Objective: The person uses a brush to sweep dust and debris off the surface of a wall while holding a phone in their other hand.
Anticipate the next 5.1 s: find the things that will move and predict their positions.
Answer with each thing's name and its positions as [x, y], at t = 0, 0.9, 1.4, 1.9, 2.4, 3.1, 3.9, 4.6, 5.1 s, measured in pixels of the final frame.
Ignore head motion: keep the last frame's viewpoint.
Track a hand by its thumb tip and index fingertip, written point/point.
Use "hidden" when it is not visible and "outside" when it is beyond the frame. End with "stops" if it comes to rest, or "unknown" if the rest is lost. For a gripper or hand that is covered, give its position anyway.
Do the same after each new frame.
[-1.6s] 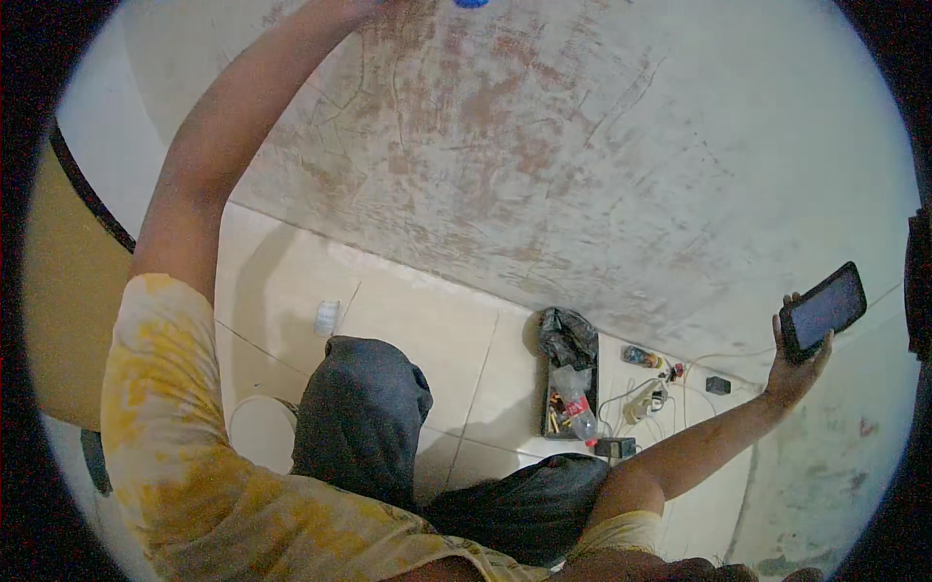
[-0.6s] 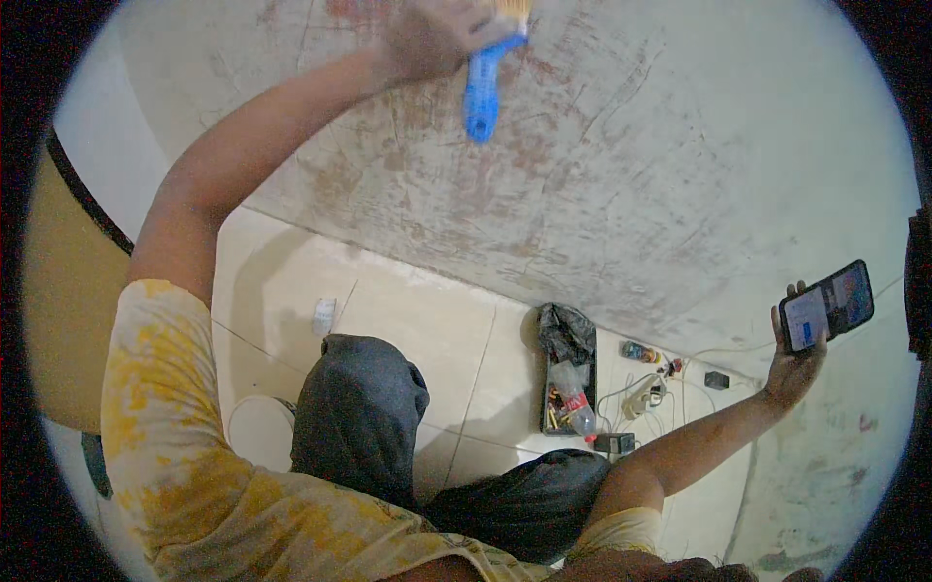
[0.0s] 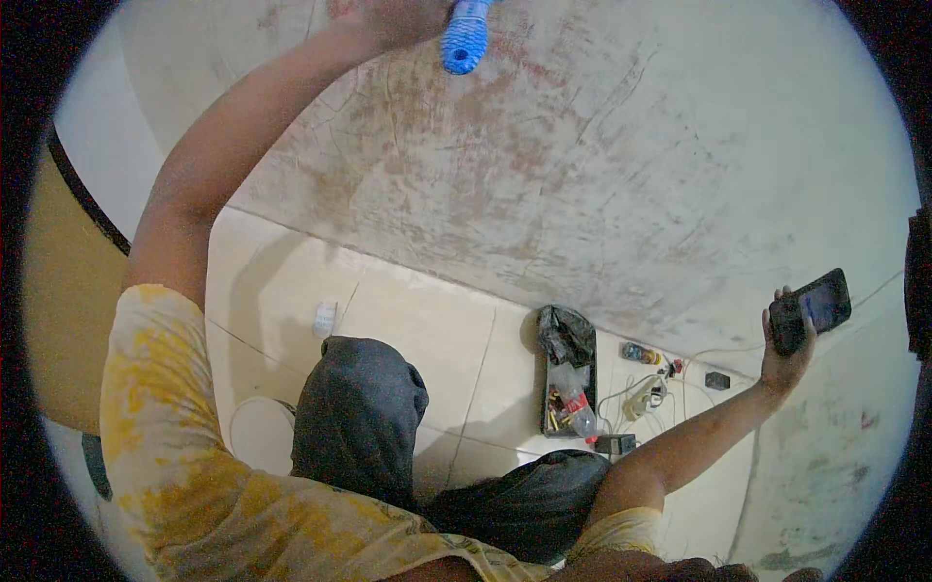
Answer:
blue-handled paintbrush: [472, 89] [457, 124] [468, 28] [461, 94] [457, 94] [454, 114] [484, 66] [477, 72] [465, 78]
black smartphone: [810, 310] [789, 318] [786, 328] [783, 343] [776, 357] [800, 345] [824, 325] stops
right hand: [814, 316]/[799, 289] [805, 332]/[799, 309] [809, 337]/[802, 314] [812, 343]/[804, 327] [806, 366]/[798, 347] [809, 349]/[811, 329] [805, 334]/[818, 322] [811, 326]/[813, 314] [799, 313]/[809, 312]

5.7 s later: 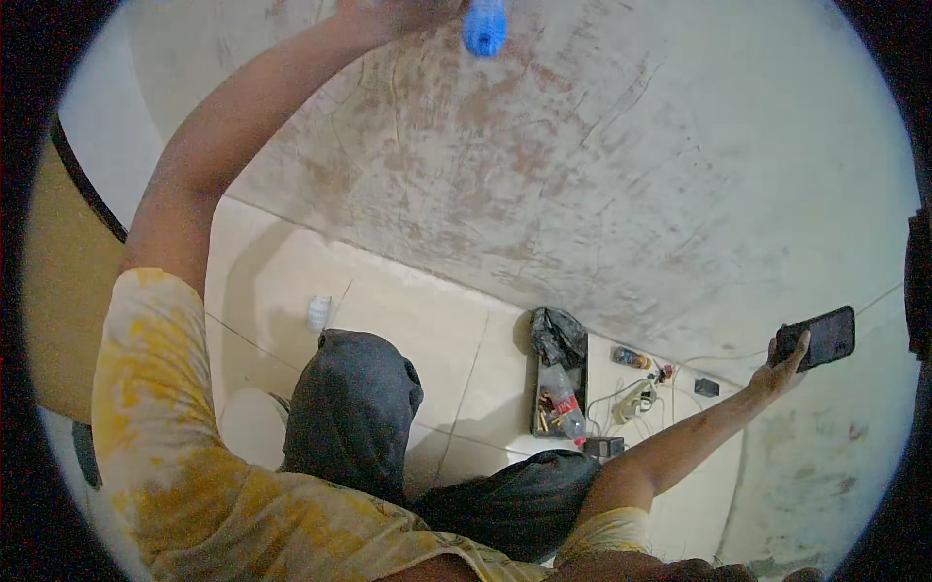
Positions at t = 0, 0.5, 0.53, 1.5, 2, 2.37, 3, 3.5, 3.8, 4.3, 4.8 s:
blue-handled paintbrush: [485, 19] [473, 113] [481, 93] [497, 19] [464, 124] [481, 26] [481, 31] [459, 129] [478, 23] [459, 190] [507, 46]
left hand: outside [471, 92]/[503, 81] [477, 78]/[510, 66] outside [461, 101]/[493, 86] outside [467, 22]/[489, 2] [451, 106]/[479, 93] outside [444, 178]/[471, 171] [513, 14]/outside
right hand: [806, 330]/[806, 330] [803, 324]/[802, 329] [803, 325]/[802, 331] [807, 325]/[809, 332] [809, 327]/[811, 336] [810, 342]/[815, 329] [795, 346]/[808, 313] [826, 357]/[816, 315] [830, 353]/[818, 313] [822, 352]/[809, 317] [815, 346]/[804, 314]

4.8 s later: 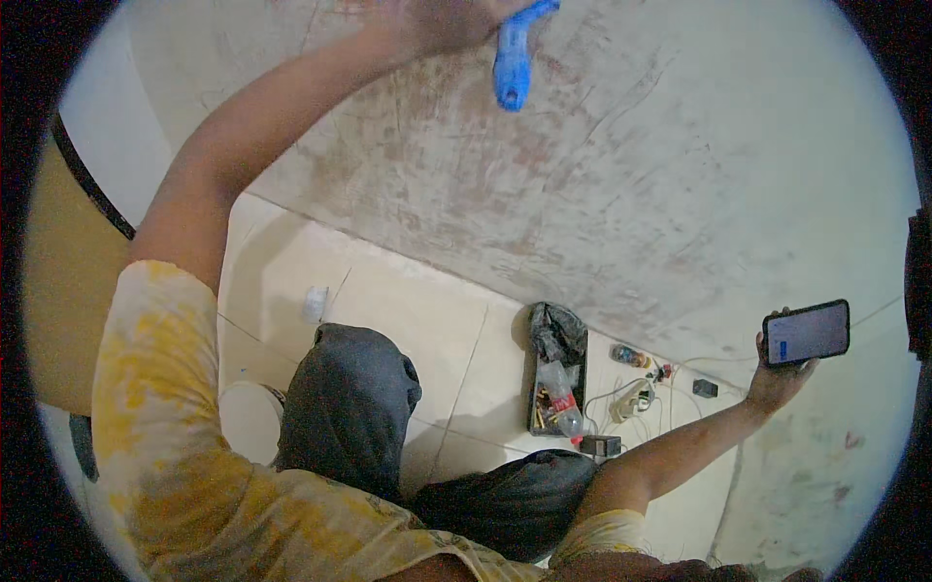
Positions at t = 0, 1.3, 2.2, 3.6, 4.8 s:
blue-handled paintbrush: [514, 36] [488, 128] [511, 96] [500, 83] [489, 147]
black smartphone: [807, 333] [805, 335] [798, 350] [776, 359] [827, 333]
left hand: [522, 6]/outside [488, 95]/[509, 86] [508, 71]/[534, 64] [501, 58]/[537, 48] [485, 115]/[511, 107]
right hand: [817, 348]/[806, 316] [818, 347]/[810, 317] [807, 361]/[810, 343] [801, 368]/[796, 347] [804, 340]/[831, 325]

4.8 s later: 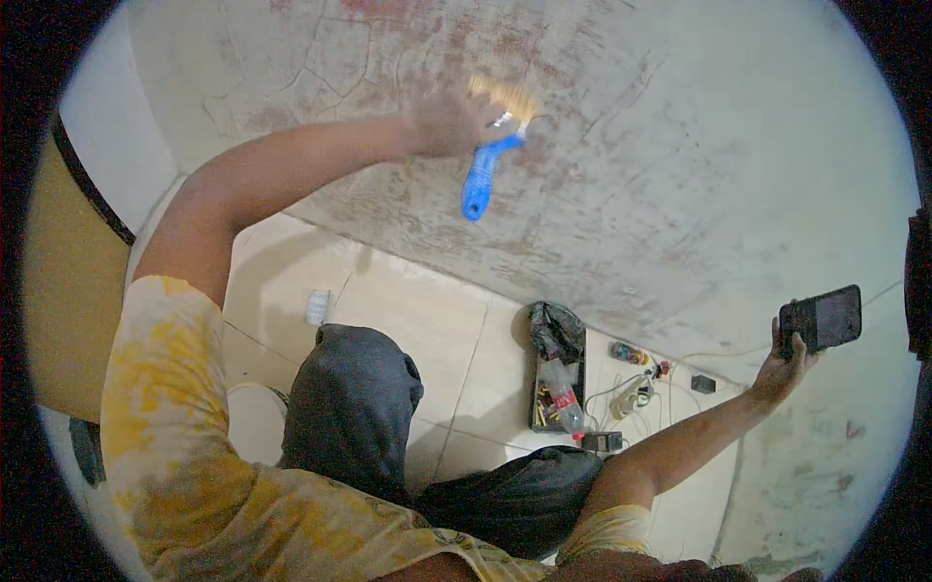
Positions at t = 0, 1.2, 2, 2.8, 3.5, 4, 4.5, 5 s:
blue-handled paintbrush: [488, 150] [504, 93] [498, 29] [485, 23] [491, 25] [482, 77] [513, 83] [492, 163]
black smartphone: [820, 322] [824, 327] [823, 324] [824, 323] [829, 333] [827, 328] [825, 328] [805, 341]
left hand: [484, 119]/[509, 110] [501, 75]/[530, 63] [504, 14]/outside [489, 6]/outside outside [471, 81]/[494, 74] [503, 63]/[526, 54] [485, 144]/[504, 143]
right hand: [797, 329]/[824, 315] [811, 336]/[820, 327] [807, 336]/[818, 328] [802, 342]/[821, 319] [810, 351]/[825, 332] [811, 347]/[827, 330] [810, 349]/[822, 330] [824, 355]/[805, 316]

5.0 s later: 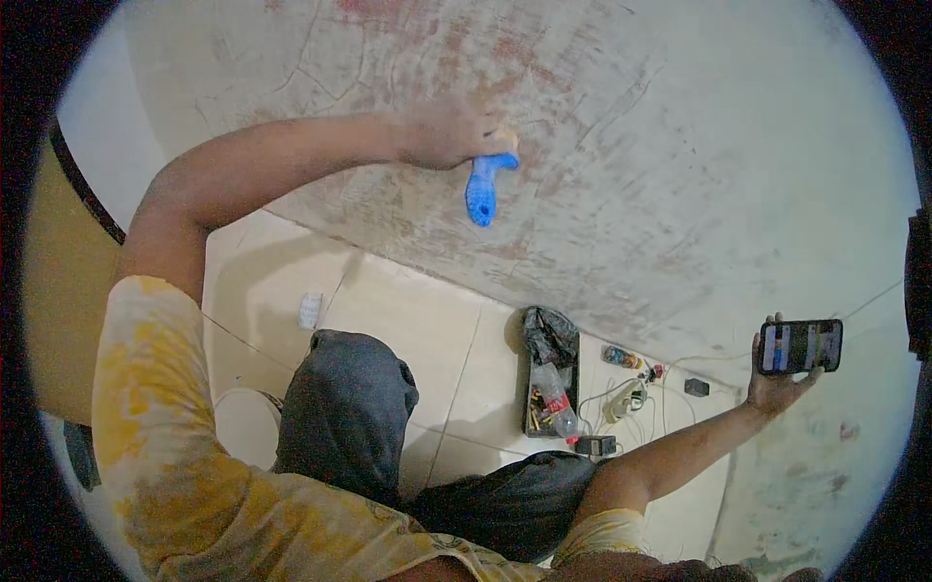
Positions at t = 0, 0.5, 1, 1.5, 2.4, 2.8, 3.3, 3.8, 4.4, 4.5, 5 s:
blue-handled paintbrush: [486, 167] [503, 16] [490, 110] [472, 92] [478, 120] [511, 51] [551, 28] [491, 118] [508, 78] [506, 20] [500, 65]
black smartphone: [799, 346] [791, 347] [805, 367] [804, 363] [804, 362] [806, 362] [807, 367] [808, 361] [808, 361] [803, 355] [806, 354]
left hand: [479, 148]/[499, 146] outside [488, 83]/[517, 77] [469, 66]/[495, 55] [476, 93]/[504, 85] [500, 31]/[525, 20] outside [487, 96]/[512, 85] [512, 55]/[538, 44] outside [506, 48]/[532, 35]
right hand: [818, 361]/[800, 322] [814, 367]/[802, 316] [823, 381]/[822, 329] [822, 377]/[816, 335] [823, 377]/[816, 332] [825, 377]/[816, 331] [826, 382]/[820, 337] [823, 386]/[823, 332] [821, 377]/[819, 334] [820, 363]/[816, 316] [820, 367]/[815, 326]

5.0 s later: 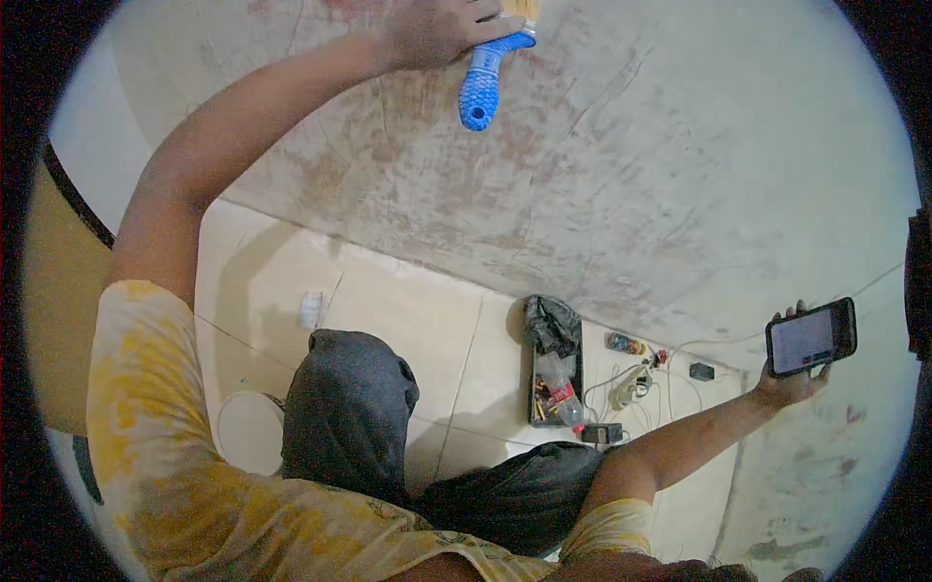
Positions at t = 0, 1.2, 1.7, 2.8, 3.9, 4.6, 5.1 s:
blue-handled paintbrush: [488, 54] [488, 92] [493, 107] [519, 14] hidden [468, 18] [471, 34]
left hand: [493, 37]/[518, 22] [484, 67]/[517, 60] [483, 79]/[510, 73] [457, 12]/[467, 7] outside outside [476, 21]/[505, 1]

